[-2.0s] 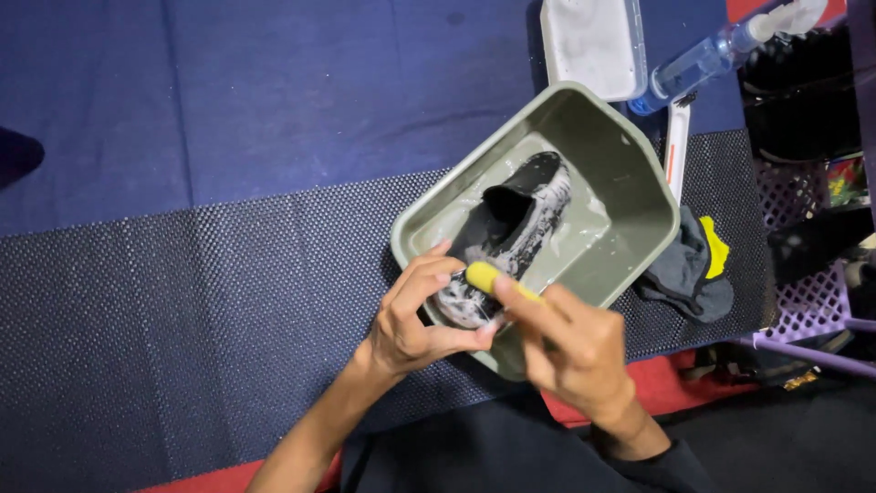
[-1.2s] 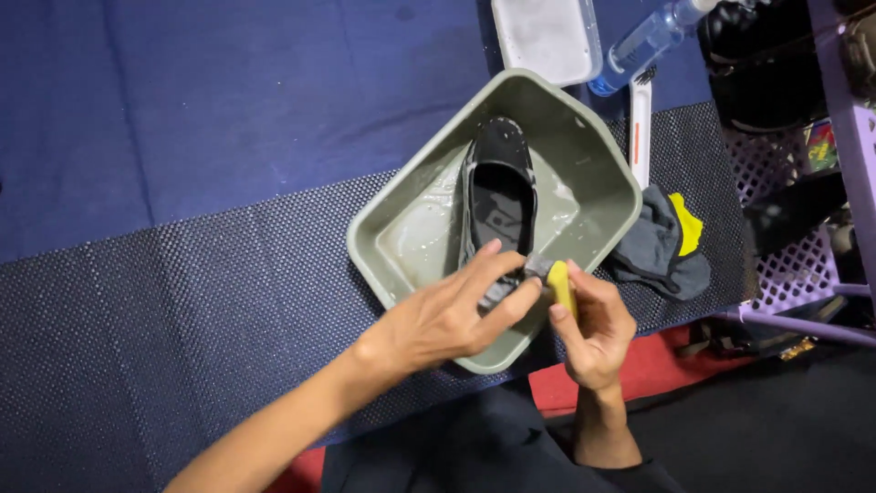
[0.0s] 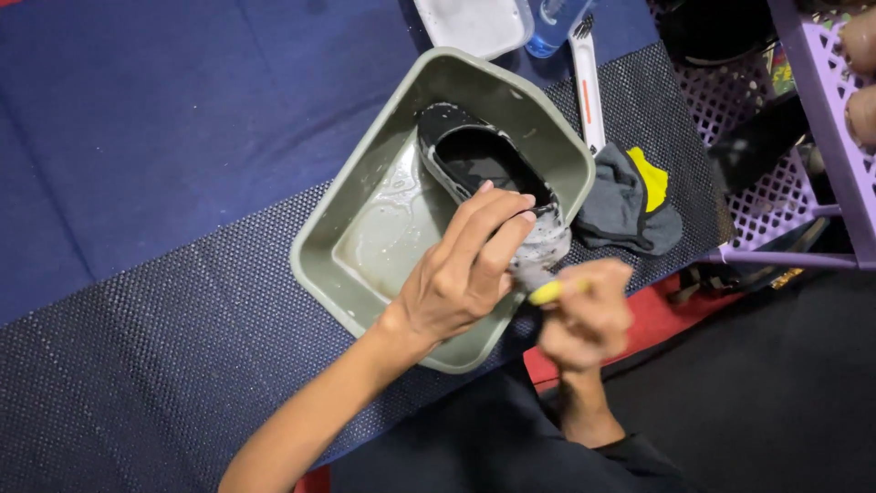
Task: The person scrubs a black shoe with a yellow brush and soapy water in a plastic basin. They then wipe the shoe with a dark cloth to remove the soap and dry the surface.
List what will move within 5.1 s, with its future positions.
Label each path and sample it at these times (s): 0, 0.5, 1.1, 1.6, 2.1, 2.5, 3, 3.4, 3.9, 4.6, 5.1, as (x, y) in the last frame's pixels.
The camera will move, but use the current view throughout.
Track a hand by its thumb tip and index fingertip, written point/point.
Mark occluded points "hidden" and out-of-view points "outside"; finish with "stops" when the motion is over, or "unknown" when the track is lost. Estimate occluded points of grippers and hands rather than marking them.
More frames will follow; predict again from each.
black loafer shoe: (493, 175) (497, 179) (486, 184) (482, 181) (453, 202) (434, 205) (425, 200) (422, 201) (433, 199) (497, 170) (502, 160)
yellow scrub brush: (553, 289) (580, 278) (568, 288) (592, 259) (513, 311) (507, 229) (495, 285) (505, 285) (515, 293) (597, 278) (619, 266)
left hand: (533, 265)/(536, 213) (534, 265)/(539, 224) (516, 254)/(530, 236) (520, 264)/(526, 247) (477, 309)/(474, 254) (453, 319)/(437, 265) (445, 298)/(389, 262) (439, 285)/(375, 262) (463, 304)/(426, 262) (542, 232)/(607, 197) (561, 251)/(636, 168)
right hand: (546, 289)/(543, 299) (564, 284)/(561, 288) (583, 298)/(559, 282) (597, 296)/(576, 265) (548, 310)/(514, 299) (512, 248)/(498, 252) (496, 296)/(477, 295) (510, 336)/(482, 310) (524, 321)/(494, 307) (628, 306)/(612, 267) (630, 286)/(615, 267)

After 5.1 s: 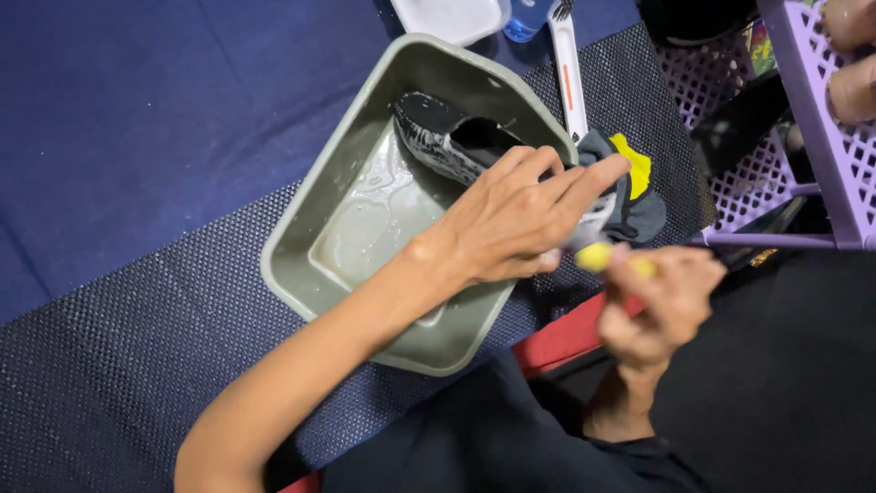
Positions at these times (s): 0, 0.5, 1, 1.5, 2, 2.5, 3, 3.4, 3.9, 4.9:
black loafer shoe: (482, 151) (481, 152) (462, 180) (468, 163) (290, 225) (333, 268) (354, 252) (355, 252) (363, 254) (371, 264)
yellow scrub brush: (605, 259) (626, 247) (689, 232) (598, 231) (531, 238) (505, 226) (430, 316) (412, 282) (400, 319) (425, 202)
left hand: (546, 244)/(622, 158) (541, 244)/(610, 169) (503, 236)/(566, 235) (423, 235)/(421, 144) (190, 247)/(194, 243) (300, 312)/(216, 242) (345, 299)/(298, 320) (346, 303)/(308, 323) (358, 344)/(324, 330) (362, 334)/(335, 338)
right hand: (616, 278)/(601, 260) (631, 262)/(614, 248) (675, 243)/(688, 236) (595, 243)/(608, 218) (531, 248)/(532, 218) (503, 235)/(502, 206) (444, 316)/(432, 297) (431, 310)/(423, 322) (428, 321)/(384, 320) (430, 233)/(406, 205)

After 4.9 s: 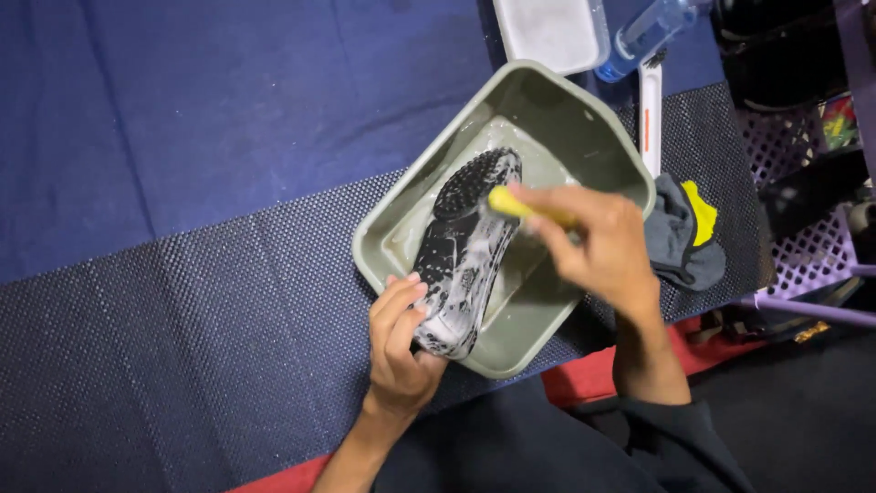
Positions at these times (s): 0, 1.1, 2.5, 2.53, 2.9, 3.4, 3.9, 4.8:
black loafer shoe: (465, 253) (446, 245) (441, 236) (441, 236) (450, 248) (454, 254) (453, 249) (414, 253)
yellow scrub brush: (523, 207) (512, 219) (534, 144) (536, 143) (524, 172) (528, 190) (523, 174) (592, 146)
left hand: (445, 316)/(422, 314) (443, 308)/(391, 284) (428, 285)/(381, 277) (428, 285)/(382, 277) (443, 293)/(397, 283) (445, 305)/(408, 289) (455, 320)/(406, 285) (375, 239)/(343, 226)
right hand: (520, 236)/(507, 206) (514, 240)/(504, 209) (526, 172)/(518, 135) (530, 170)/(522, 132) (526, 180)/(511, 150) (524, 209)/(507, 182) (523, 198)/(503, 173) (587, 164)/(590, 112)

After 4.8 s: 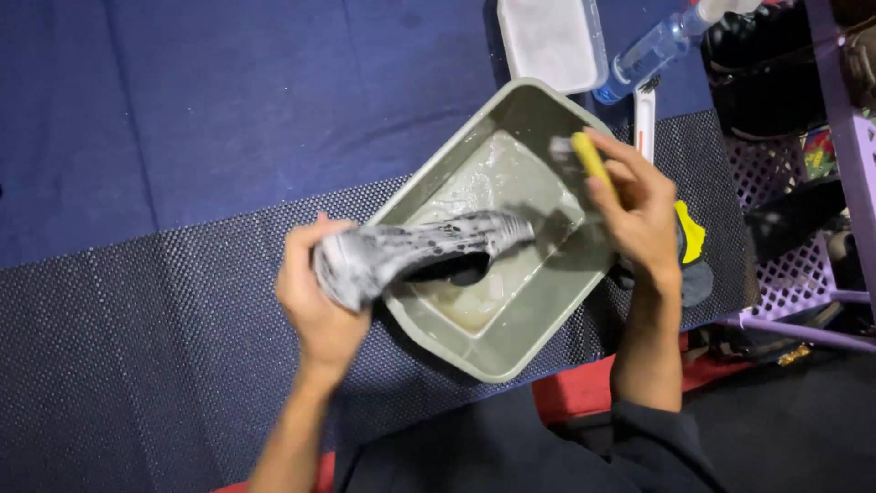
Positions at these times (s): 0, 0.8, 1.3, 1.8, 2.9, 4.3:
black loafer shoe: (418, 255) (433, 174) (440, 180) (433, 184) (422, 193) (478, 181)
yellow scrub brush: (589, 160) (579, 272) (526, 299) (516, 293) (502, 282) (667, 249)
left hand: (380, 240)/(350, 226) (404, 77)/(406, 89) (421, 84)/(415, 91) (432, 88)/(436, 95) (448, 91)/(459, 94) (411, 78)/(385, 108)
right hand: (583, 177)/(587, 129) (581, 265)/(573, 261) (561, 309)/(522, 303) (534, 315)/(515, 291) (549, 307)/(498, 286) (663, 265)/(677, 239)

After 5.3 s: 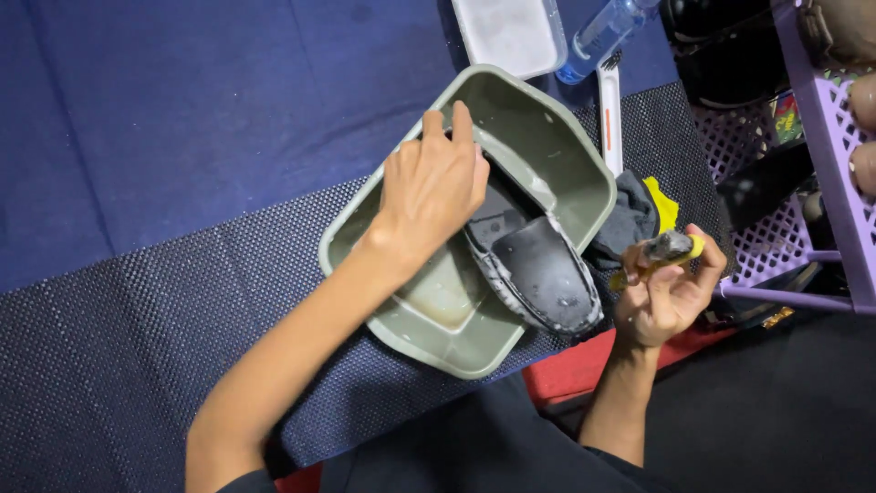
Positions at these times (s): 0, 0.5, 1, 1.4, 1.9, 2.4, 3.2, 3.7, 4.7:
black loafer shoe: (523, 240) (520, 226) (513, 225) (531, 213) (529, 215) (526, 221) (519, 215) stops
yellow scrub brush: (671, 252) (665, 311) (630, 329) (673, 297) (686, 283) (656, 272) (627, 275) (635, 272) (653, 261)
left hand: (476, 152)/(456, 118) (537, 262)/(537, 210) (533, 263)/(538, 212) (557, 230)/(559, 200) (563, 226)/(566, 207) (567, 210)/(565, 196) (563, 204)/(559, 187) stops
right hand: (669, 261)/(693, 238) (654, 312)/(658, 311) (629, 329)/(600, 337) (664, 330)/(632, 313) (660, 286)/(656, 285) (659, 272)/(636, 262) (633, 292)/(619, 276) (640, 276)/(633, 273) (638, 259)/(630, 252)

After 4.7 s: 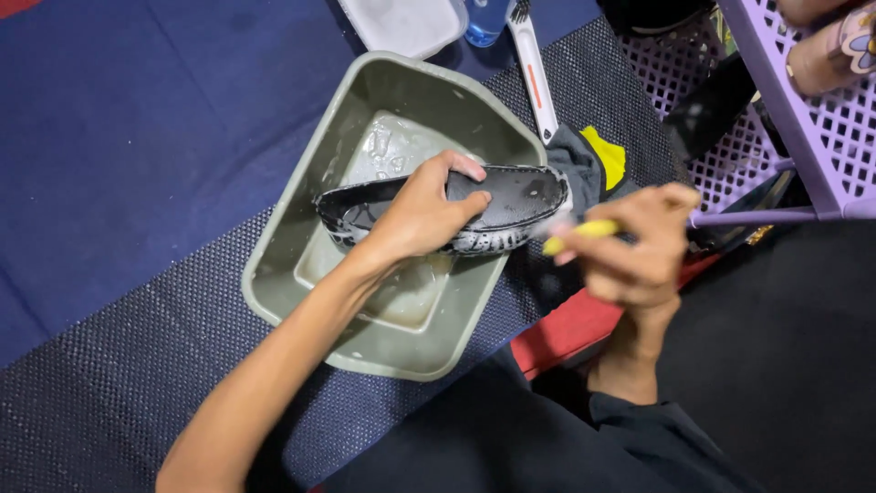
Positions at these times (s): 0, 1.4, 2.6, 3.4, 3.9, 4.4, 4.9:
black loafer shoe: (446, 210) (449, 201) (449, 227) (409, 281) (375, 309) (369, 314) (353, 319)
yellow scrub brush: (580, 233) (560, 237) (603, 257) (480, 59) (488, 41) (497, 24) (506, 6)
left hand: (483, 193)/(481, 176) (487, 184)/(480, 166) (492, 233)/(480, 208) (439, 316)/(427, 294) (412, 331)/(382, 333) (372, 287)/(337, 328) (323, 272)/(302, 325)
right hand: (566, 234)/(554, 229) (553, 245)/(537, 240) (603, 280)/(586, 276) (489, 87)/(466, 28) unknown

